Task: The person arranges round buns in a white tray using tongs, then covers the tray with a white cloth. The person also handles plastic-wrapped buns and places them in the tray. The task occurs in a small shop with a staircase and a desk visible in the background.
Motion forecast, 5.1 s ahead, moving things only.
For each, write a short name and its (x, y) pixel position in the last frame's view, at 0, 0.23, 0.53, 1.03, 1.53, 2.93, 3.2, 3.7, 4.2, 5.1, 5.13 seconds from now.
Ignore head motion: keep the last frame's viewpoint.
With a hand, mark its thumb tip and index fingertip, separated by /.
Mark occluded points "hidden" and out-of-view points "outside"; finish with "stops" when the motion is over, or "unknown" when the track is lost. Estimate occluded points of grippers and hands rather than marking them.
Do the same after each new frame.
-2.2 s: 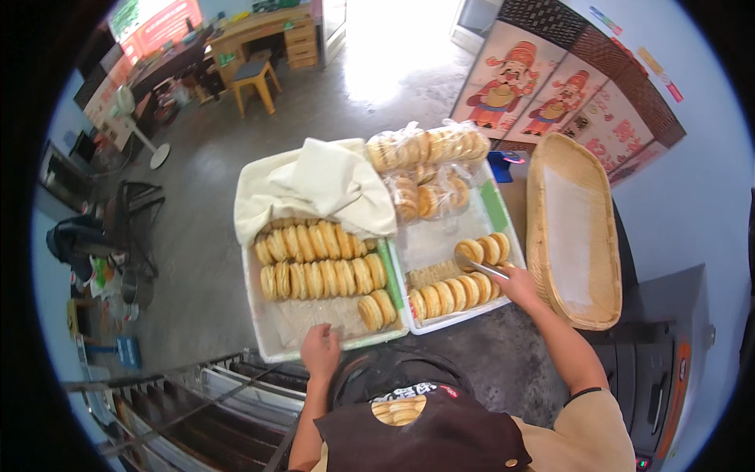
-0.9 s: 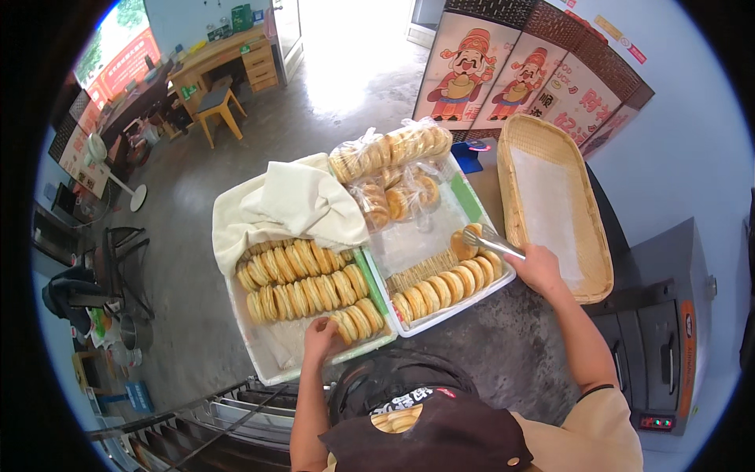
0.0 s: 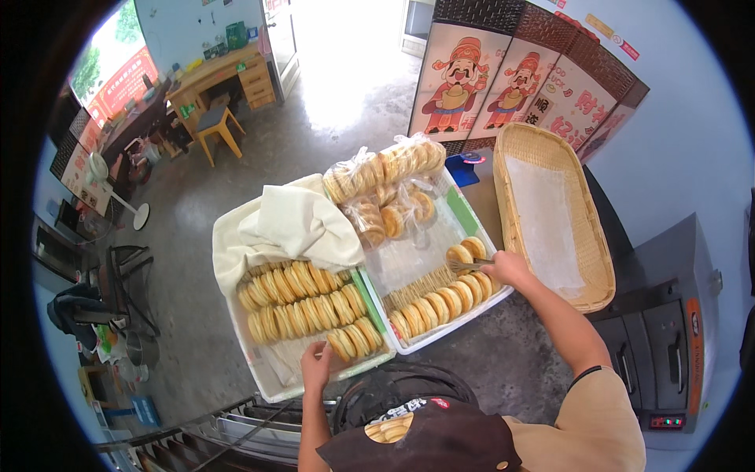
metal tongs: (474, 263) (477, 264) (471, 257) (348, 358) (355, 360) (480, 258) (408, 303) (342, 364) (380, 323) (359, 336) (361, 336)
round golden bun: (459, 257) (464, 255) (460, 246) (330, 355) (338, 347) (325, 353) stops
round golden bun: (474, 249) (474, 249) (474, 249) (474, 249) (474, 249) (465, 250) (382, 293) (323, 353) stops
left hand: (327, 349)/(324, 344) (329, 352)/(322, 347) (329, 356)/(320, 351) (307, 360)/(305, 355) (332, 337)/(337, 337) (315, 363)/(302, 358) (307, 360)/(303, 355) (320, 342)/(315, 342) (345, 359)/(317, 331) (339, 359)/(313, 335) (339, 360)/(312, 337)
right hand: (482, 269)/(497, 268) (487, 272)/(494, 271) (488, 274)/(491, 274) (371, 362)/(380, 353) (365, 367)/(385, 359) (496, 266)/(501, 264) (439, 311)/(440, 304) (357, 368)/(377, 360) (397, 328)/(422, 320) (374, 337)/(390, 326) (377, 338)/(393, 328)

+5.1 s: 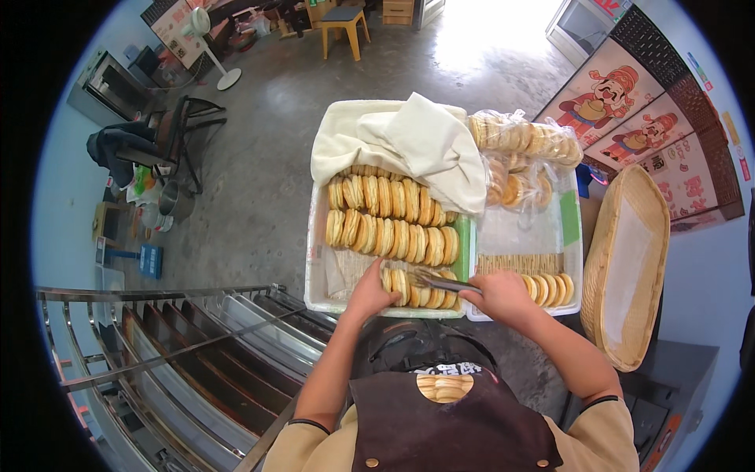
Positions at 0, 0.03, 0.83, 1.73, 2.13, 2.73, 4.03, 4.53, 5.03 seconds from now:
metal tongs: (444, 283) (446, 284) (529, 288) (526, 305) (521, 293) (507, 272) (506, 288) (506, 285) (514, 284)
round golden bun: (387, 282) (387, 282) (379, 280) (376, 273) stops
left hand: (400, 295)/(384, 259) (399, 296)/(382, 260) (382, 285)/(369, 270) (379, 278)/(365, 273) (380, 277)/(365, 274) (382, 277)/(367, 274) (376, 276)/(360, 266) stops
right hand: (460, 291)/(477, 288) (463, 294)/(478, 290) (549, 303)/(553, 301) (537, 323)/(547, 324) (534, 304)/(547, 316) (514, 273)/(539, 275) (527, 295)/(539, 305) (511, 293)/(530, 301) (521, 296)/(531, 296)

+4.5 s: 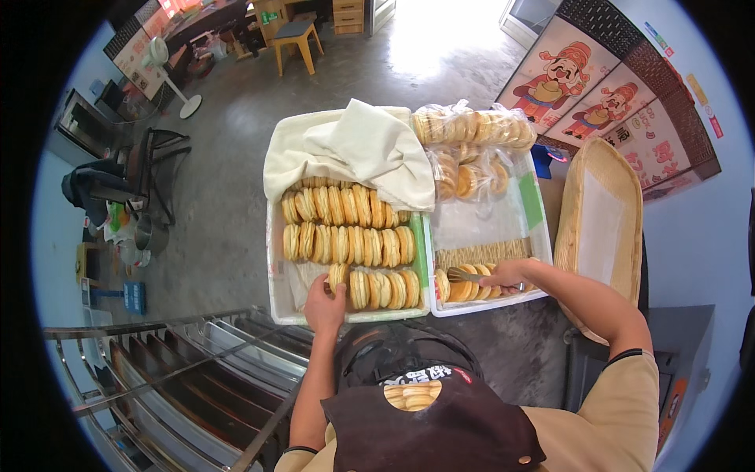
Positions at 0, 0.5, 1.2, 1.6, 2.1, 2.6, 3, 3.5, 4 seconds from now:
metal tongs: (472, 277) (479, 275) (405, 252) (334, 278) (438, 257) (464, 289) (464, 284) (451, 242) (323, 279)
pair of round golden buns: (464, 284) (464, 278) (374, 256) (320, 288) (337, 280) (326, 284) stops
round golden bun: (441, 286) (441, 286) (441, 286) (441, 286) (441, 286) (441, 286) (447, 286) (402, 240) (306, 294)
left hand: (341, 286)/(326, 277) (341, 285)/(326, 277) (294, 267)/(306, 265) (306, 263)/(321, 264) (321, 268)/(325, 269) (316, 285)/(312, 278) (316, 291)/(306, 283) (296, 303)/(280, 288) (299, 267)/(312, 272)
right hand: (478, 285)/(499, 290) (487, 286)/(500, 285) (430, 270)/(439, 283) (340, 288)/(373, 295) (454, 275)/(471, 285) (475, 299)/(492, 311) (475, 294)/(491, 304) (470, 267)/(476, 276) (337, 289)/(369, 289)

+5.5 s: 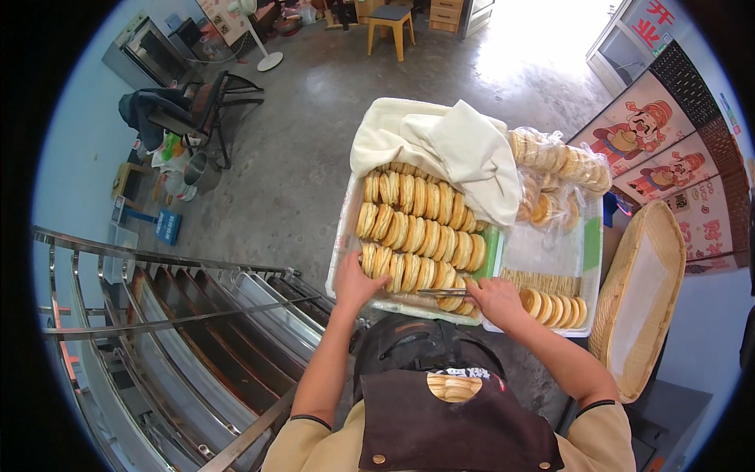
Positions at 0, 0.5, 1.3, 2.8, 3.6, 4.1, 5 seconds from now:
metal tongs: (444, 293) (473, 301) (563, 312) (364, 247) (456, 275) (494, 288) (483, 303)
round golden bun: (530, 303) (530, 303) (530, 303) (355, 257) (355, 252) (349, 259) (347, 251)
left hand: (387, 277)/(361, 251) (388, 282)/(359, 246) (369, 278)/(355, 262) (381, 296)/(373, 285) (360, 259)/(360, 253) (352, 256)/(376, 243) (343, 254)/(355, 245)
right hand: (467, 303)/(476, 293) (493, 305)/(501, 296) (566, 328)/(578, 326) (373, 250)/(404, 249) (479, 293)/(484, 306) (511, 313)/(510, 326) (485, 325)/(502, 321)

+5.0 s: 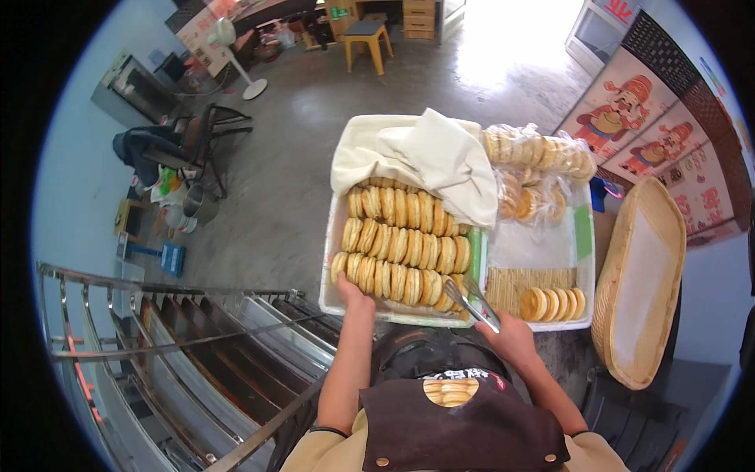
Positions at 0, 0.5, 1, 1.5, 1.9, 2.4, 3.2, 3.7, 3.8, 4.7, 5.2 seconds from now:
metal tongs: (474, 304) (557, 311) (551, 301) (541, 307) (544, 303) (471, 313) (474, 320) (479, 307) (478, 306) (471, 303) (468, 292)
round golden bun: (533, 303) (533, 303) (533, 303) (532, 302) (525, 299) (433, 306) (432, 311) (431, 310) (431, 312) (424, 309) (420, 313)
left hand: (337, 271)/(348, 261) (344, 289)/(342, 280) (346, 301)/(333, 286) (354, 302)/(341, 286) (358, 302)/(344, 286) (364, 304)/(353, 287) (408, 300)/(407, 299) (425, 315)/(422, 299) (423, 316)/(420, 300) (413, 317)/(413, 297) (402, 315)/(396, 302)
right hand: (478, 326)/(497, 320) (558, 330)/(575, 332) (554, 320)/(573, 319) (546, 318)/(565, 321) (555, 316)/(566, 326) (489, 315)/(489, 333) (477, 311)/(476, 336) (486, 304)/(503, 323) (482, 300)/(501, 319) (479, 292)/(495, 317) (479, 285)/(506, 302)

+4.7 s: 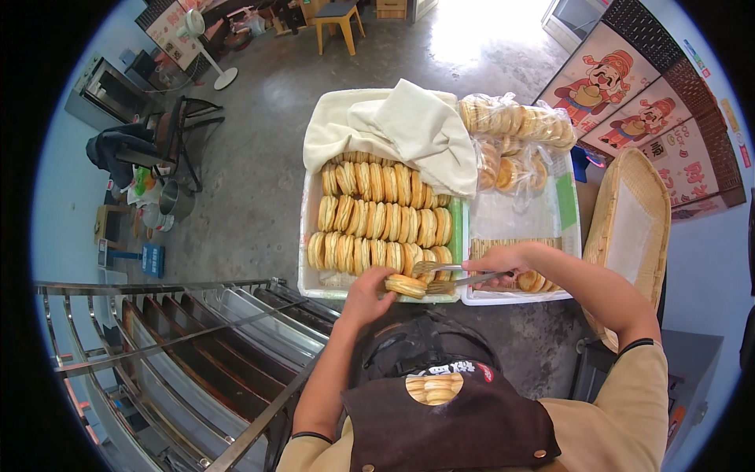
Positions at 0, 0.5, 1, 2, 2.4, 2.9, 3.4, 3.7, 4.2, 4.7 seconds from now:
metal tongs: (455, 276) (451, 265) (556, 267) (427, 277) (383, 288) (560, 278) (561, 289) (549, 289) (506, 258) (399, 291)
round golden bun: (531, 280) (531, 280) (531, 280) (393, 265) (342, 281) stops
round golden bun: (545, 281) (545, 281) (545, 281) (545, 281) (545, 281) (545, 281) (542, 272) (540, 273) (488, 248) (358, 289)
left hand: (395, 295)/(393, 274) (384, 293)/(376, 280) (368, 297)/(360, 287) (341, 310)/(316, 298) (342, 315)/(317, 301) (333, 309)/(311, 297) (330, 308)/(308, 294) (334, 309)/(310, 296) (334, 310)/(312, 296) (328, 309)/(304, 297)
right hand: (462, 264)/(480, 290) (462, 257)/(491, 273) (561, 283)/(576, 287) (457, 283)/(457, 303) (388, 277)/(389, 306) (565, 301)/(562, 314) (561, 308)/(576, 307) (554, 301)/(567, 304) (526, 280)/(529, 294) (399, 281)/(404, 308)

